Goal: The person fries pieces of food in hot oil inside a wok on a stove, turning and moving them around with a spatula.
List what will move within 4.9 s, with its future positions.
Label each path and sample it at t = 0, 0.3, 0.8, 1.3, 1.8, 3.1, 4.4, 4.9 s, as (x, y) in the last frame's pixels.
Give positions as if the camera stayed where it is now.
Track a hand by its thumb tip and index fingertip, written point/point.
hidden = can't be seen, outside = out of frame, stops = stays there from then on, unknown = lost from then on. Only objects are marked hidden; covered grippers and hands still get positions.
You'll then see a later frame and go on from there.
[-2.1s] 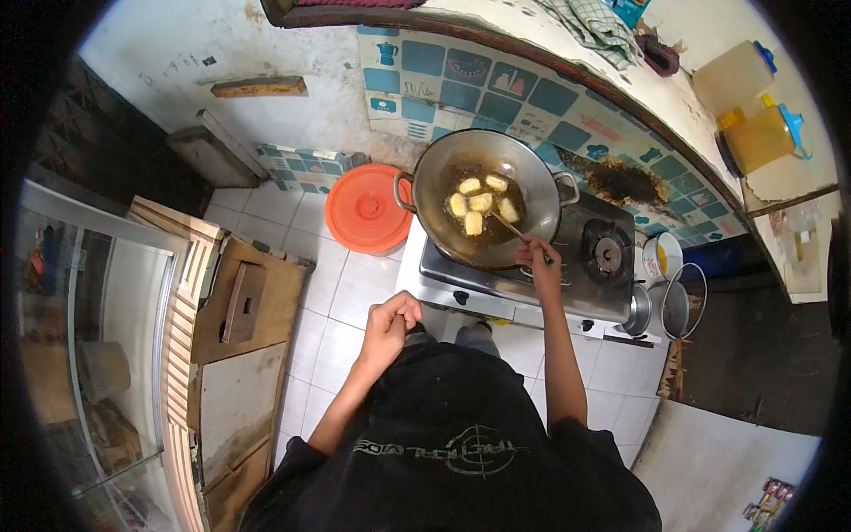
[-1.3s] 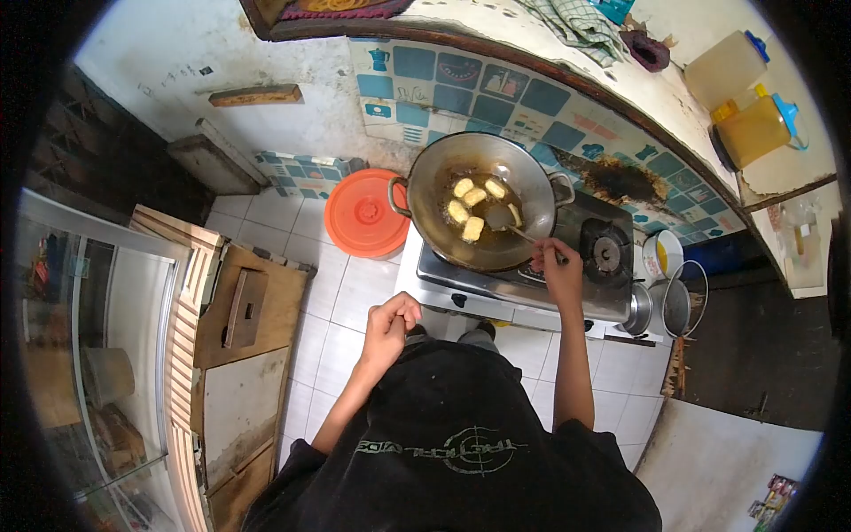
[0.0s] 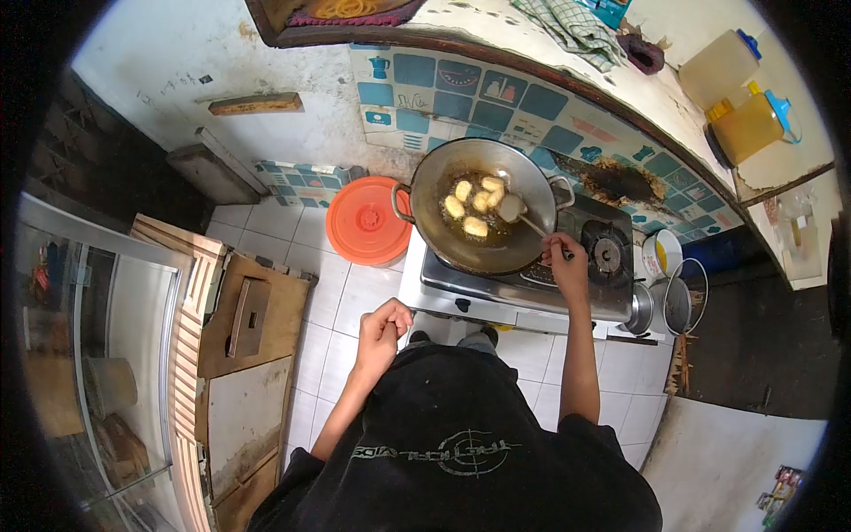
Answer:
metal spatula: (528, 222) (536, 219) (524, 233) (527, 243) (504, 240) (499, 236) (491, 242) (528, 245)
golden fried food piece: (475, 226) (475, 226) (475, 226) (475, 226) (472, 225) (468, 229) (454, 220) (465, 219)
right hand: (554, 240)/(544, 242) (552, 242)/(547, 238) (542, 253)/(539, 250) (549, 224)/(548, 235) (529, 249)/(521, 247) (529, 254)/(518, 254) (521, 276)/(510, 276) (551, 264)/(543, 267)

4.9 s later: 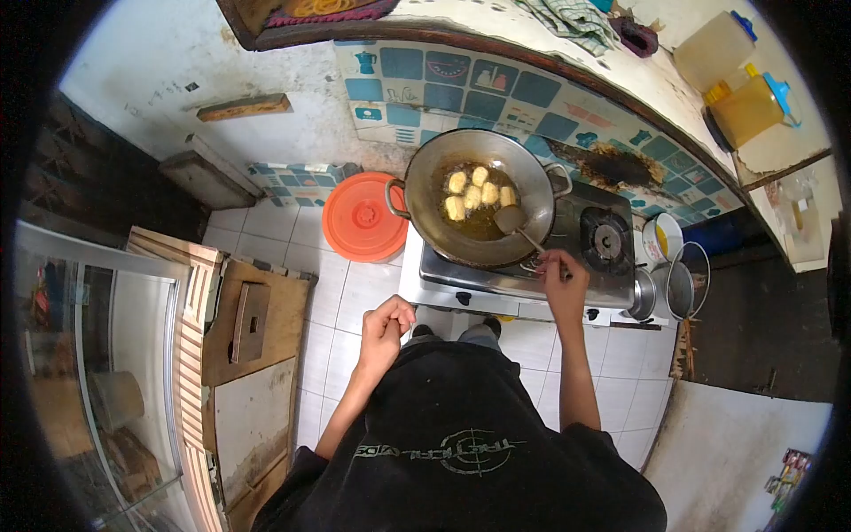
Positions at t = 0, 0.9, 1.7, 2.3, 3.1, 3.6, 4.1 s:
metal spatula: (527, 237) (508, 226) (497, 220) (535, 198) (516, 221) (515, 211) (526, 219)
right hand: (551, 255)/(542, 258) (530, 232)/(518, 236) (510, 253)/(507, 249) (550, 221)/(546, 220) (541, 239)/(531, 243) (542, 244)/(536, 248) (547, 235)/(536, 237)

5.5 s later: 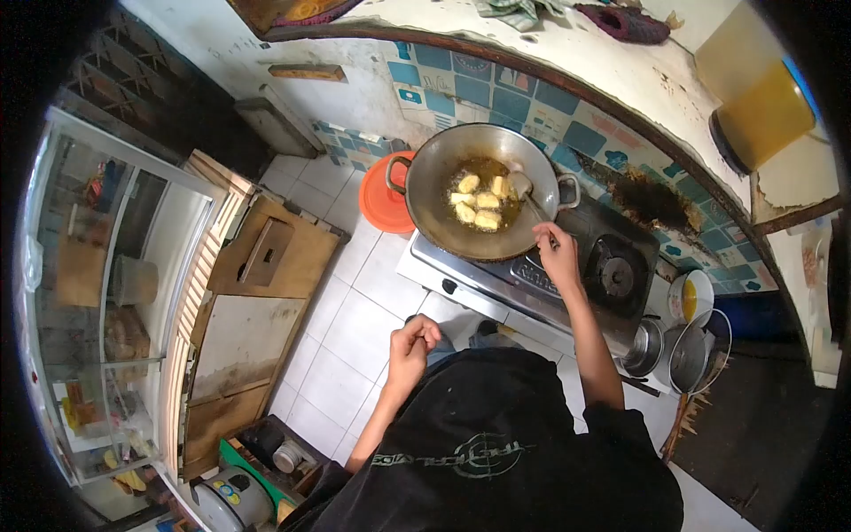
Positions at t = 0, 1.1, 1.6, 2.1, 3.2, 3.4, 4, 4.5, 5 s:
metal spatula: (533, 206) (542, 205) (516, 227) (498, 228) (507, 251) (516, 242) (548, 200) (516, 209) (494, 213)
right hand: (545, 231)/(538, 228) (549, 242)/(545, 238) (536, 244)/(525, 245) (521, 246)/(509, 250) (531, 306)/(527, 301) (537, 303)/(534, 298) (551, 229)/(548, 226) (531, 211)/(518, 215) (511, 240)/(507, 242)

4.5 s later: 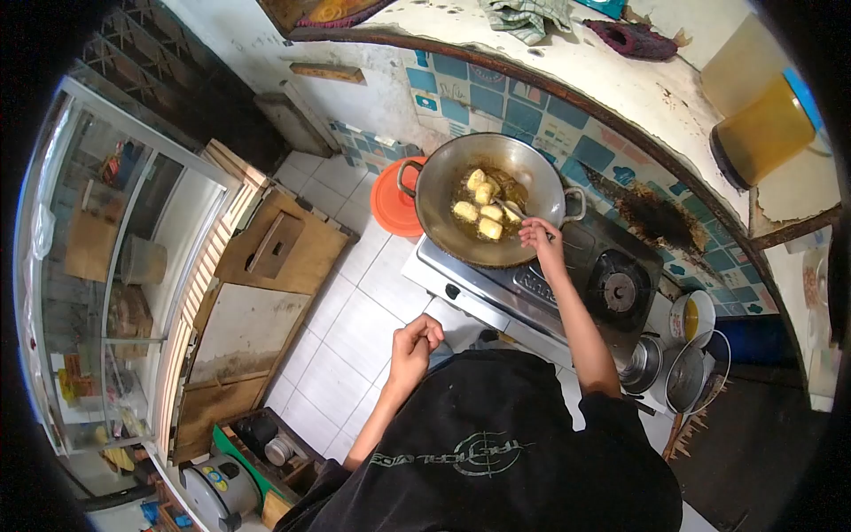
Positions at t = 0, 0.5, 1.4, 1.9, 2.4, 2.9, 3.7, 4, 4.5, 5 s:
metal spatula: (521, 217) (499, 219) (537, 211) (499, 271) (507, 259) (560, 204) (517, 211) (521, 231) (548, 192) (527, 222)
left hand: (421, 345)/(439, 337) (422, 344)/(440, 336) (405, 342)/(422, 331) (410, 369)/(416, 364) (409, 357)/(419, 360) (444, 351)/(451, 355) (449, 349)/(456, 353) (453, 343)/(462, 347) (455, 352)/(464, 354) (455, 354)/(464, 356)
right hand: (536, 220)/(523, 223) (514, 246)/(510, 248) (554, 257)/(551, 257) (525, 320)/(519, 309) (514, 296)/(521, 296) (573, 221)/(573, 216) (540, 220)/(538, 235) (537, 261)/(538, 268) (558, 217)/(556, 221) (553, 222)/(554, 233)

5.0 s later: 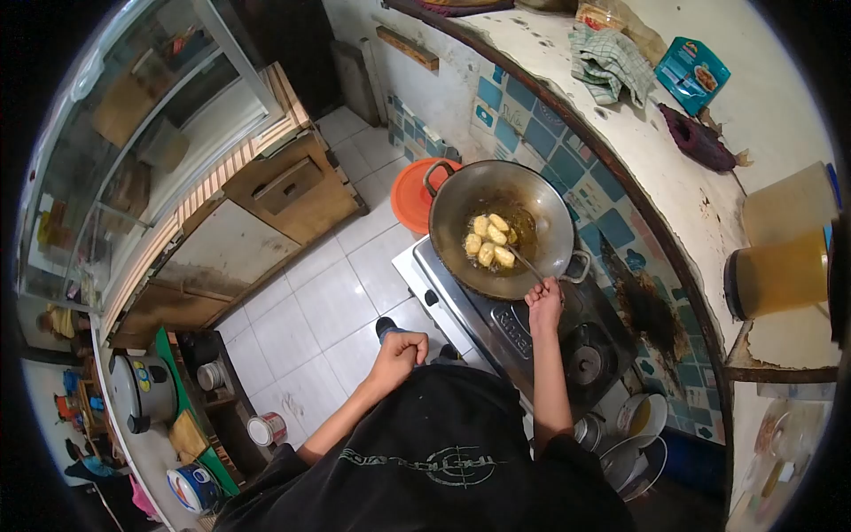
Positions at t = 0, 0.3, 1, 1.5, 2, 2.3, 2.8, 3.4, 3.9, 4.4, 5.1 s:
metal spatula: (527, 265) (528, 271) (526, 261) (544, 258) (526, 243) (522, 243) (529, 248) (514, 266) (505, 270) (501, 261) (559, 261)
right hand: (551, 274)/(547, 285) (558, 278)/(554, 287) (533, 289)/(532, 287) (558, 280)/(547, 287) (549, 257)/(544, 270) (551, 261)/(545, 277) (541, 272)/(534, 286) (516, 289)/(513, 301) (528, 289)/(522, 301) (530, 285)/(522, 300) (565, 291)/(552, 301)

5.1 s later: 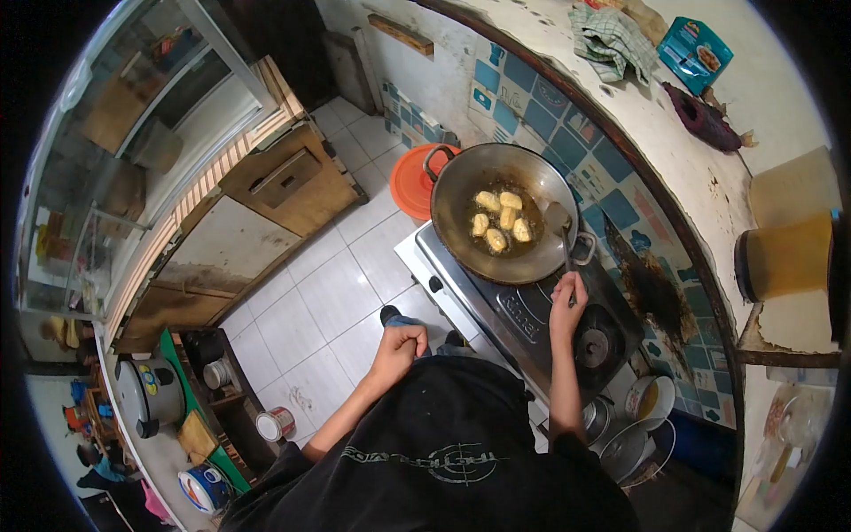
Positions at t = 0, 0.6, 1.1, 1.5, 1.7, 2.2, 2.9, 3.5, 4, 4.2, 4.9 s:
metal spatula: (565, 243) (525, 248) (522, 235) (530, 238) (559, 229) (531, 220) (559, 218) (520, 236) (518, 249) (516, 256) (570, 232)
left hand: (411, 346)/(416, 355) (409, 346)/(416, 353) (408, 345)/(416, 351) (411, 342)/(417, 350) (411, 342)/(417, 349) (339, 351)/(347, 347) (360, 348)/(363, 357) (378, 336)/(382, 346) (386, 333)/(390, 343) stops
right hand: (572, 273)/(559, 284) (551, 262)/(544, 272) (542, 262)/(534, 279) (542, 272)/(538, 283) (565, 257)/(559, 261) (540, 248)/(544, 246) (575, 236)/(569, 240) (555, 249)/(547, 263) (548, 276)/(541, 294) (546, 287)/(538, 305) (576, 262)/(574, 264)

